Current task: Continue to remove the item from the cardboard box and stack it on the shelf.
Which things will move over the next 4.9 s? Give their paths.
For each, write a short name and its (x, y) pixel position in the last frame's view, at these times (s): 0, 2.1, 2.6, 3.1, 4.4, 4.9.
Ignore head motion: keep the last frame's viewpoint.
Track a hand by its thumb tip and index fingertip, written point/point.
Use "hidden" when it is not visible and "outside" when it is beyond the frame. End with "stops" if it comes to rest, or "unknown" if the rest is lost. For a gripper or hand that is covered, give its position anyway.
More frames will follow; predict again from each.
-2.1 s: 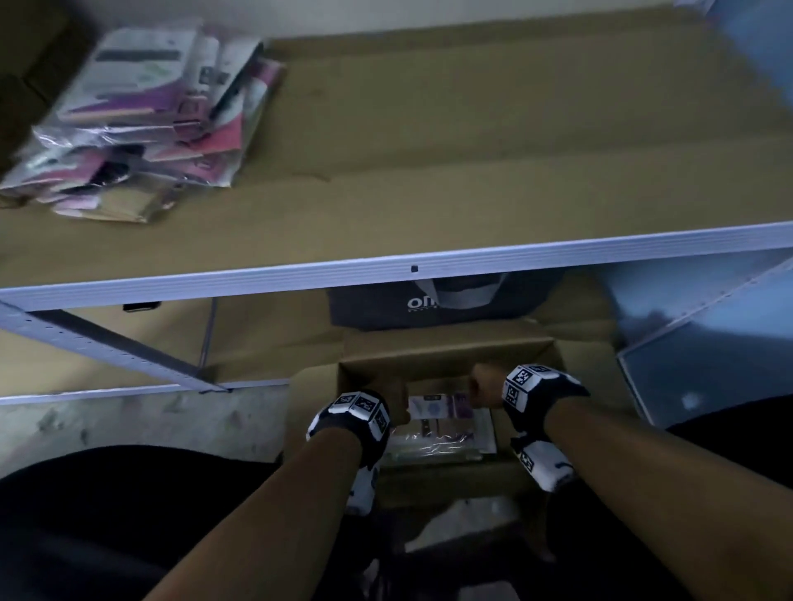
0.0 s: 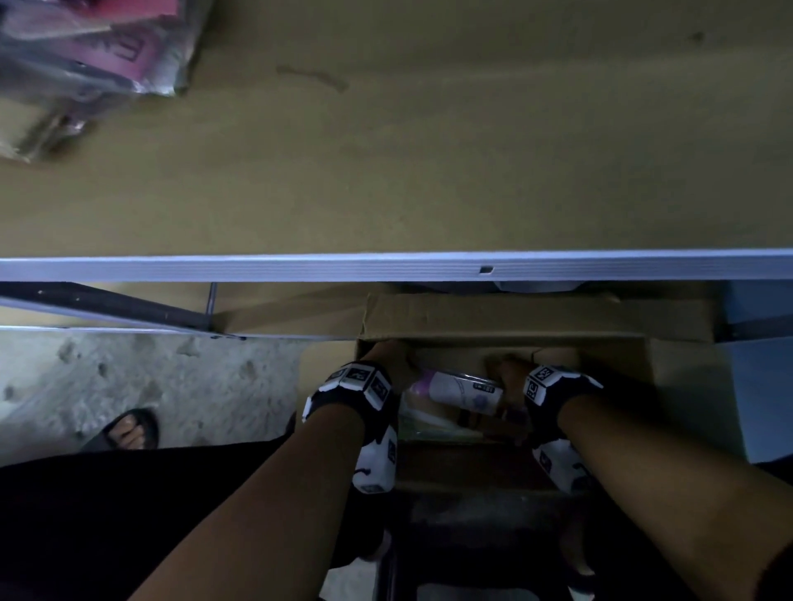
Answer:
purple and white packet of beige foot socks: (461, 397) (631, 424) (602, 428) (579, 420) hidden hidden
green packet of lavender foot socks: (436, 425) (473, 428) (486, 437) (479, 433) outside hidden
left hand: (416, 362)/(407, 370) (423, 416)/(425, 393) (442, 415)/(434, 372) (436, 422)/(424, 392) (177, 464)/(137, 455) outside
right hand: (500, 401)/(499, 371) (666, 423)/(684, 419) (634, 421)/(653, 426) (606, 418)/(611, 416) (760, 352)/(727, 302) unknown

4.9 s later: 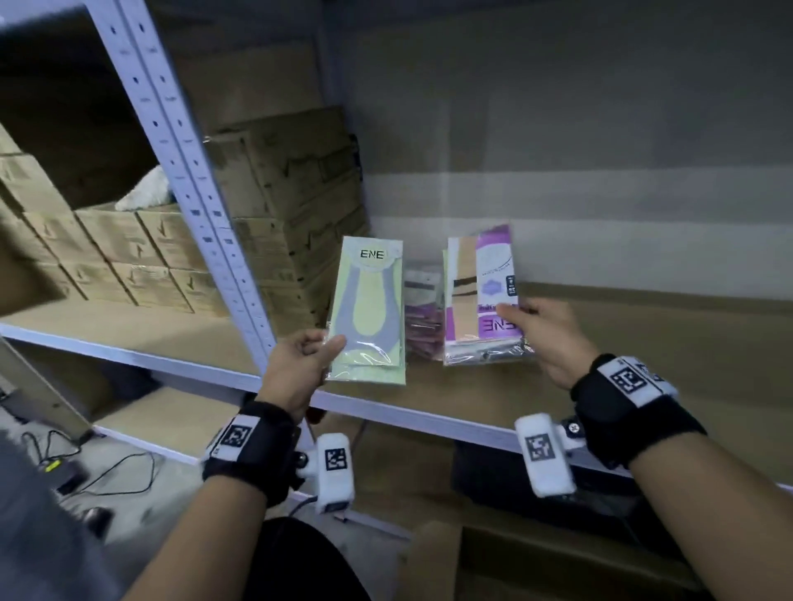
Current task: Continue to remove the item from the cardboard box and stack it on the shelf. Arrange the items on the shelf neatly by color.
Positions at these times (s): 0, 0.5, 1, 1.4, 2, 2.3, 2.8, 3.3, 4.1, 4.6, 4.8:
purple and white packet of beige foot socks: (482, 295) (431, 277) (415, 285) (415, 283) (424, 253) (474, 219) (650, 208) outside outside outside outside
green packet of lavender foot socks: (369, 309) (380, 278) (375, 290) (371, 292) (355, 284) (357, 240) (505, 223) (684, 257) (690, 268) (663, 288) (670, 295)
left hand: (341, 337)/(330, 341) (357, 295)/(357, 299) (349, 296)/(344, 314) (361, 309)/(341, 327) (337, 306)/(334, 309) (349, 289)/(353, 275) (491, 293)/(490, 275) (650, 331)/(649, 311) (653, 334)/(651, 321) (632, 347)/(632, 333) (639, 353)/(641, 338)
right hand: (494, 310)/(493, 314) (440, 285)/(449, 287) (429, 274)/(434, 302) (426, 292)/(432, 299) (445, 286)/(450, 276) (494, 264)/(501, 257) (675, 277)/(682, 266) outside outside outside outside

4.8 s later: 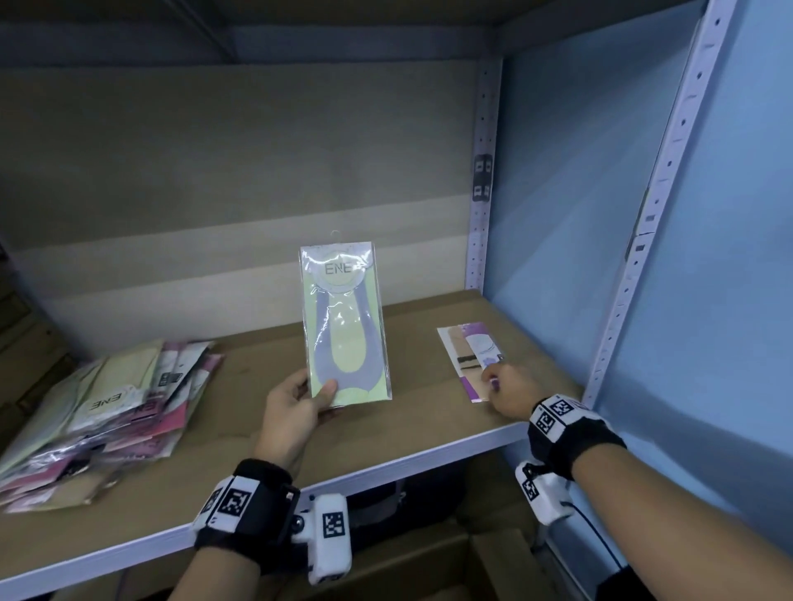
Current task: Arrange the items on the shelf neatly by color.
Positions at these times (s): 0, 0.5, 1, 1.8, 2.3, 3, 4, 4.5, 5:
purple and white packet of beige foot socks: (472, 359) (480, 371) (463, 393) (458, 378) (481, 363) (482, 340) stops
green packet of lavender foot socks: (346, 325) (340, 332) (339, 333) (356, 336) (360, 332) (352, 339) (420, 343) (419, 350) (418, 350)
left hand: (335, 383)/(336, 368) (328, 390)/(328, 376) (326, 392)/(326, 375) (343, 390)/(342, 375) (346, 388)/(346, 370) (338, 391)/(339, 376) (426, 368)/(399, 361) (428, 367)/(399, 362) (426, 376)/(406, 363)
right hand: (496, 388)/(484, 381) (492, 393)/(476, 374) (488, 379)/(486, 379) (502, 406)/(498, 404) (501, 401)/(503, 400) (499, 377)/(499, 370) (452, 369)/(460, 367) stops

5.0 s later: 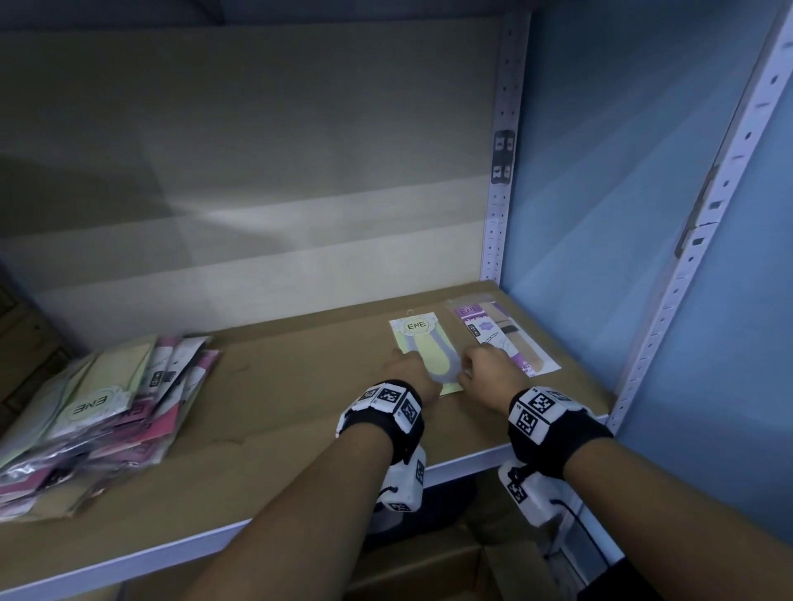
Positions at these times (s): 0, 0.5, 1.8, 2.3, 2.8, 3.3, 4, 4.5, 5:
green packet of lavender foot socks: (428, 349) (425, 367) (425, 367) (425, 367) (425, 367) (425, 367) (425, 367) hidden hidden
green packet of lavender foot socks: (41, 410) (41, 410) (28, 431) outside (197, 297) (318, 297) (412, 339) (436, 351) (437, 357)
green packet of orange foot socks: (105, 387) (105, 387) (104, 389) (130, 294) (324, 269) (428, 281) (493, 293) (521, 286) (517, 284)
left hand: (436, 380)/(415, 364) (315, 388)/(304, 372) outside outside (191, 376)/(162, 370) (309, 365)/(288, 361) (408, 368)/(388, 366) (445, 368)/(424, 384) (446, 388)/(396, 351)
right hand: (464, 372)/(468, 372) (369, 373)/(372, 379) (128, 389)/(130, 403) (180, 346)/(184, 350) (368, 335)/(372, 337) (463, 347)/(464, 349) (523, 349)/(524, 353) (554, 345)/(559, 347) (551, 343)/(557, 345)

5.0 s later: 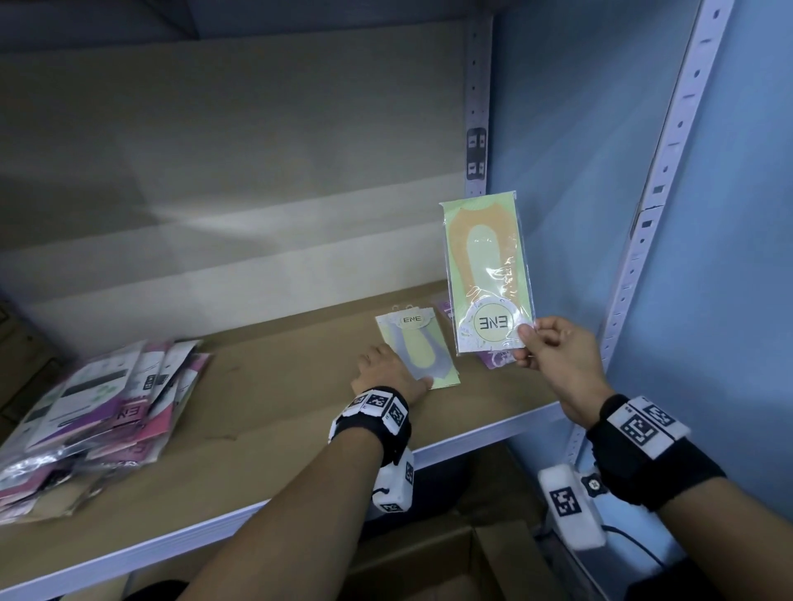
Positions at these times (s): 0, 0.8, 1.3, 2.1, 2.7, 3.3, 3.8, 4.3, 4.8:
green packet of lavender foot socks: (418, 347) (414, 342) (414, 344) (411, 365) (407, 391) (407, 391) (407, 391) hidden hidden
green packet of orange foot socks: (487, 273) (486, 276) (480, 278) (434, 311) (436, 344) (423, 285) (414, 321) (416, 343) (416, 345)
left hand: (429, 377)/(380, 345) (426, 380)/(416, 357) (422, 381)/(420, 357) (405, 339)/(398, 326) (378, 314)/(368, 265) (402, 342)/(393, 331) (398, 339)/(390, 339) (413, 372)/(406, 358) (405, 368)/(397, 352)
right hand: (521, 327)/(526, 328) (521, 329)/(525, 329) (515, 331)/(519, 331) (481, 342)/(493, 311) (479, 351)/(481, 348) (451, 337)/(456, 335) (450, 338)/(444, 340) (445, 358)/(448, 352) (440, 354)/(447, 347)

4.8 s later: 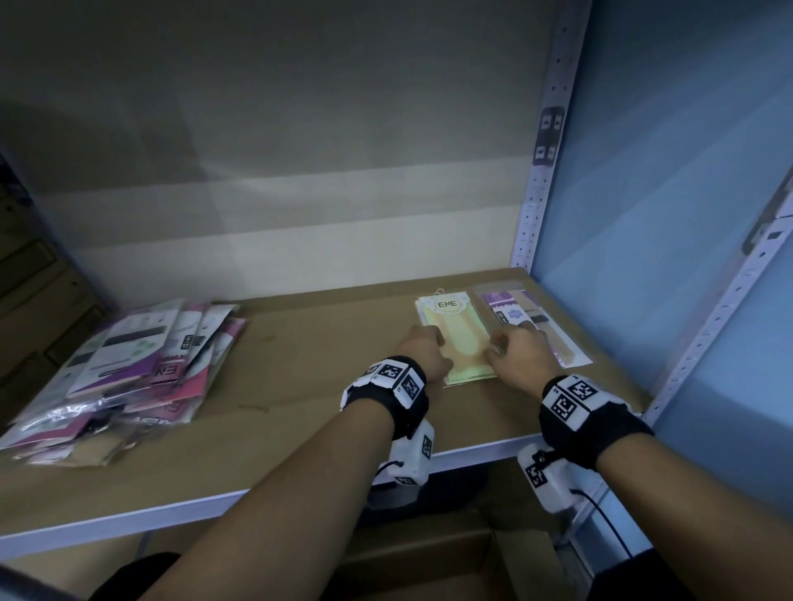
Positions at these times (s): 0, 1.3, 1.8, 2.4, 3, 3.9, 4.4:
purple and white packet of beige foot socks: (59, 379) (59, 379) (58, 393) (0, 364) (35, 325) (319, 291) (327, 310)
purple and white packet of beige foot socks: (130, 346) (118, 350) (158, 365) (186, 335) (247, 289) (445, 275) (452, 278)
left hand: (448, 360)/(440, 343) (41, 435)/(45, 396) (33, 423)/(11, 455) outside (33, 415)/(14, 401) (320, 378)/(311, 358) (325, 381)/(312, 360)
right hand: (487, 350)/(494, 344) (107, 396)/(124, 370) (108, 385)/(171, 390) (167, 384)/(185, 377) (269, 317)/(264, 325) (482, 330)/(468, 336) (491, 333)/(477, 332)

